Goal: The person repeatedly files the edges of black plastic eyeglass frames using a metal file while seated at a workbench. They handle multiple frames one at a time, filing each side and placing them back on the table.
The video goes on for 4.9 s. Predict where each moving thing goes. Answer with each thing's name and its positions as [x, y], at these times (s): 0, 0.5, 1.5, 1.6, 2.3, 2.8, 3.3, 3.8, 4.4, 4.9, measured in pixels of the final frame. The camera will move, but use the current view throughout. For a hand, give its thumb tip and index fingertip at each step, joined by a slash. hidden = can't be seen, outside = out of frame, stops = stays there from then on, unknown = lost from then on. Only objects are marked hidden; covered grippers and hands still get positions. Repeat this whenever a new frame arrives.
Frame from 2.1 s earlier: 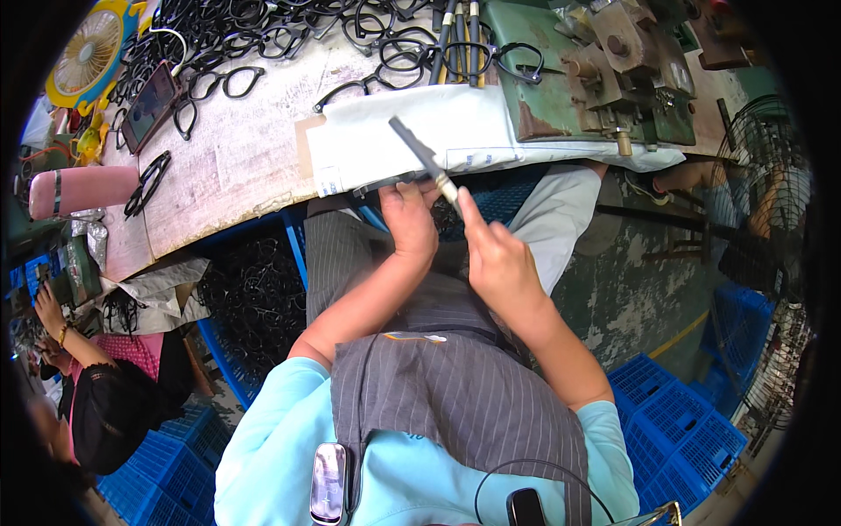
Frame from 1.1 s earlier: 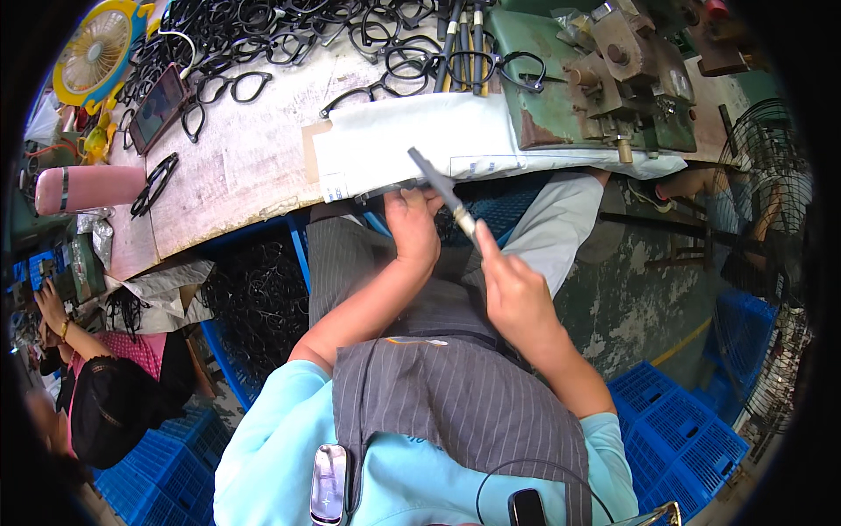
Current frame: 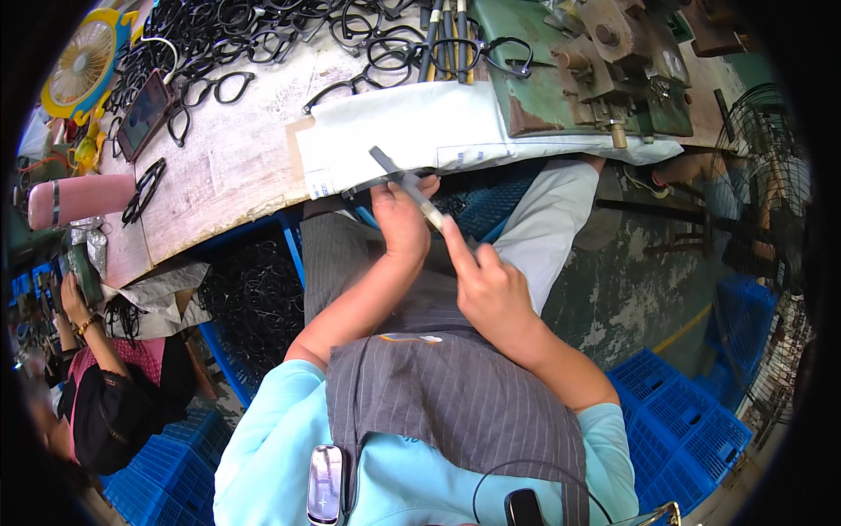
metal hand file: [420, 200] [408, 182] [435, 205] [428, 170] [438, 177] [446, 189] [445, 212] [437, 155] [439, 167] [468, 160]
black eyeglass frame: [388, 180] [390, 177] [399, 174] [400, 173] [396, 166] [396, 170] [390, 176] [395, 169] [421, 216] [437, 202]
left hand: [393, 171]/[400, 176] [392, 171]/[398, 172] [395, 171]/[396, 170] [395, 170]/[396, 171] [393, 169]/[396, 168] [397, 169]/[400, 170] [395, 169]/[400, 165] [397, 172]/[411, 175] [410, 222]/[424, 229] [280, 360]/[265, 343]
right hand: [466, 269]/[445, 218] [454, 253]/[435, 204] [478, 270]/[456, 219] [474, 244]/[455, 188] [482, 255]/[465, 202] [488, 256]/[473, 206] [482, 270]/[469, 223] [459, 211]/[461, 172] [438, 224]/[445, 186] [461, 214]/[460, 188]

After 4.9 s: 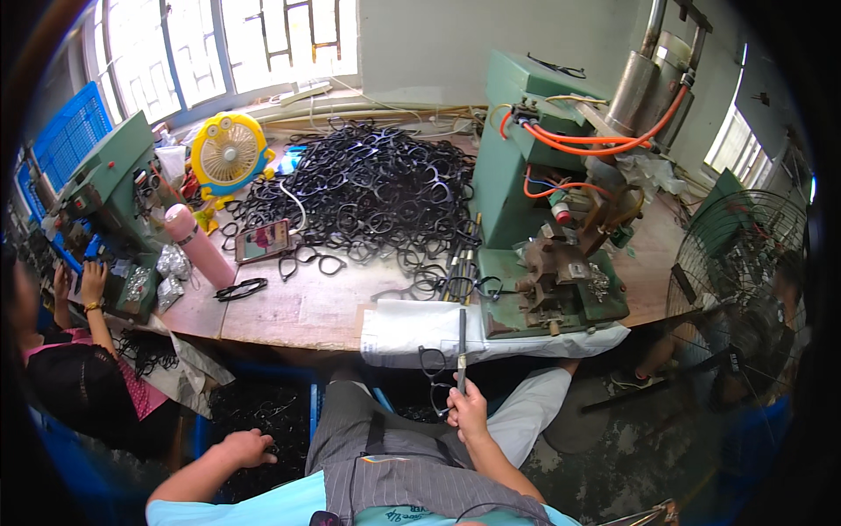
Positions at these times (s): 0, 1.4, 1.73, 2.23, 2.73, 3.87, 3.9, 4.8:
metal hand file: [461, 355] [450, 362] [447, 365] [443, 366] [442, 369] [419, 364] stops
black eyeglass frame: [436, 380] [413, 359] [409, 360] [400, 357] [396, 358] [408, 355] stops
left hand: [275, 463]/[266, 447] [410, 366]/[405, 366] [411, 365]/[410, 375] [402, 363]/[405, 370] [393, 360]/[400, 369] [403, 355]/[406, 353] stops
right hand: [451, 389]/[453, 374] [448, 402]/[446, 390] [443, 403]/[440, 394] [438, 403]/[436, 394] [437, 406]/[436, 395] [447, 410]/[441, 382] [449, 409]/[442, 380] [448, 415]/[438, 387]

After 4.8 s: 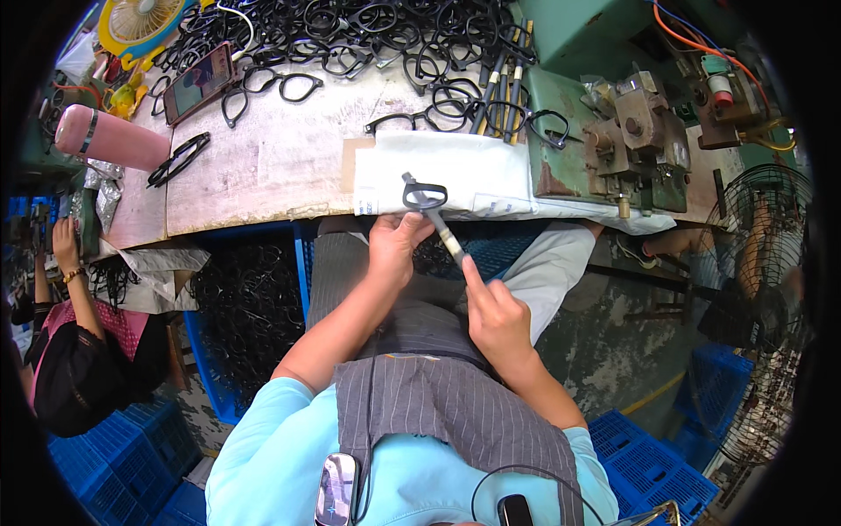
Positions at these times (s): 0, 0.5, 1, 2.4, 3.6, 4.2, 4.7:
metal hand file: [442, 230] [450, 253] [451, 248] [465, 251] [461, 245] [454, 253] [445, 226]
right hand: [477, 301]/[468, 265] [481, 311]/[469, 279] [490, 319]/[474, 283] [493, 316]/[488, 281] [478, 308]/[485, 272] [470, 304]/[477, 270] [465, 299]/[472, 263]

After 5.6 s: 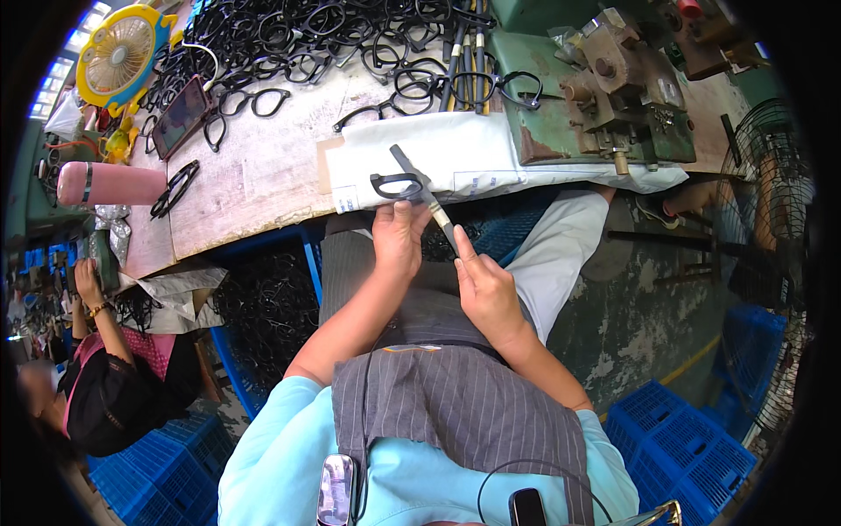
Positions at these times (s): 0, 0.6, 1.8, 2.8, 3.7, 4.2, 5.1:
metal hand file: [432, 204] [440, 195] [485, 197] [476, 233] [462, 236] [470, 253] [474, 215]
black eyeglass frame: hidden hidden [383, 95] [415, 189] [428, 192] [424, 195] [407, 192]
left hand: [398, 197]/[407, 191] [399, 196]/[413, 194] [368, 110]/[363, 90] [413, 194]/[422, 194] [418, 191]/[416, 188] [415, 194]/[412, 187] [403, 194]/[407, 196]
right hand: [459, 274]/[460, 235] [467, 257]/[468, 221] [495, 256]/[505, 224] [496, 297]/[499, 255] [493, 293]/[484, 251] [497, 307]/[488, 263] [505, 269]/[493, 236]

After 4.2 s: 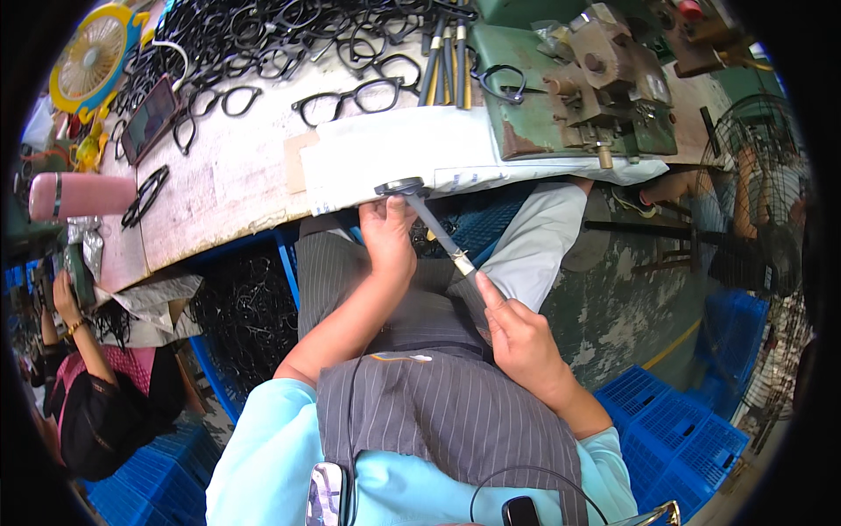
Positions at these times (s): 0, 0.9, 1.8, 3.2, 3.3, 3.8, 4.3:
metal hand file: [453, 252] [454, 212] [481, 229] [464, 239] [466, 229] [466, 220] [482, 231]
black eyeglass frame: [402, 193] [383, 191] [440, 183] [407, 186] [409, 186] [405, 187] [417, 194]
left hand: [393, 192]/[389, 185] [380, 193]/[384, 194] [476, 204]/[478, 196] [444, 228]/[446, 220] [446, 225]/[447, 220] [449, 222]/[453, 216] [450, 227]/[452, 223]
right hand: [483, 306]/[473, 262] [487, 266]/[474, 233] [495, 294]/[514, 260] [505, 290]/[493, 267] [507, 284]/[496, 258] [484, 284]/[494, 247] [518, 292]/[487, 270]

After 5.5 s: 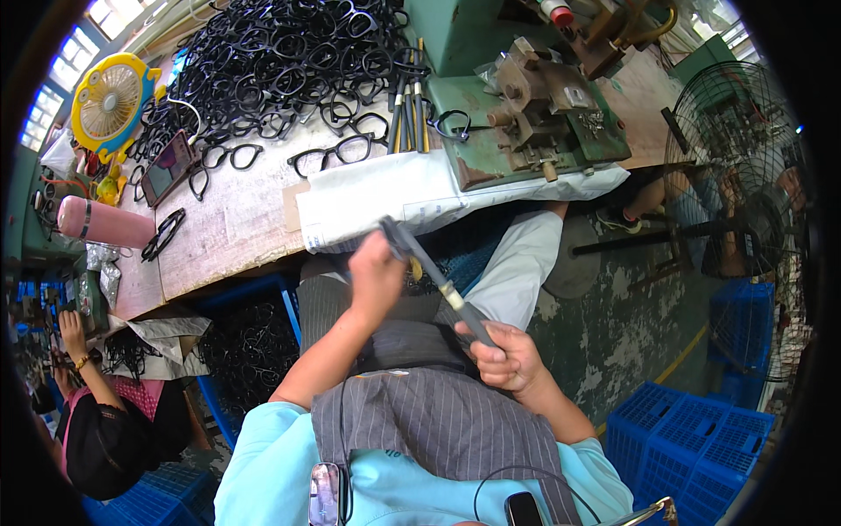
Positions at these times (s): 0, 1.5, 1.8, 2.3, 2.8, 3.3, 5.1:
metal hand file: [444, 288] [439, 294] [492, 271] [415, 229] [425, 237] [422, 246] [460, 230]
black eyeglass frame: [397, 242] [342, 202] [318, 198] [396, 242] [402, 253] [406, 253] [406, 244]
left hand: [402, 242]/[400, 241] [363, 226]/[361, 224] [352, 217]/[352, 217] [416, 282]/[416, 278] [427, 298]/[423, 259] [420, 281]/[418, 281] [411, 280]/[412, 279]
right hand: [495, 332]/[461, 332] [479, 330]/[455, 329] [510, 315]/[487, 305] [419, 277]/[413, 280] [427, 289]/[432, 279] [437, 292]/[444, 281] [447, 290]/[444, 272]

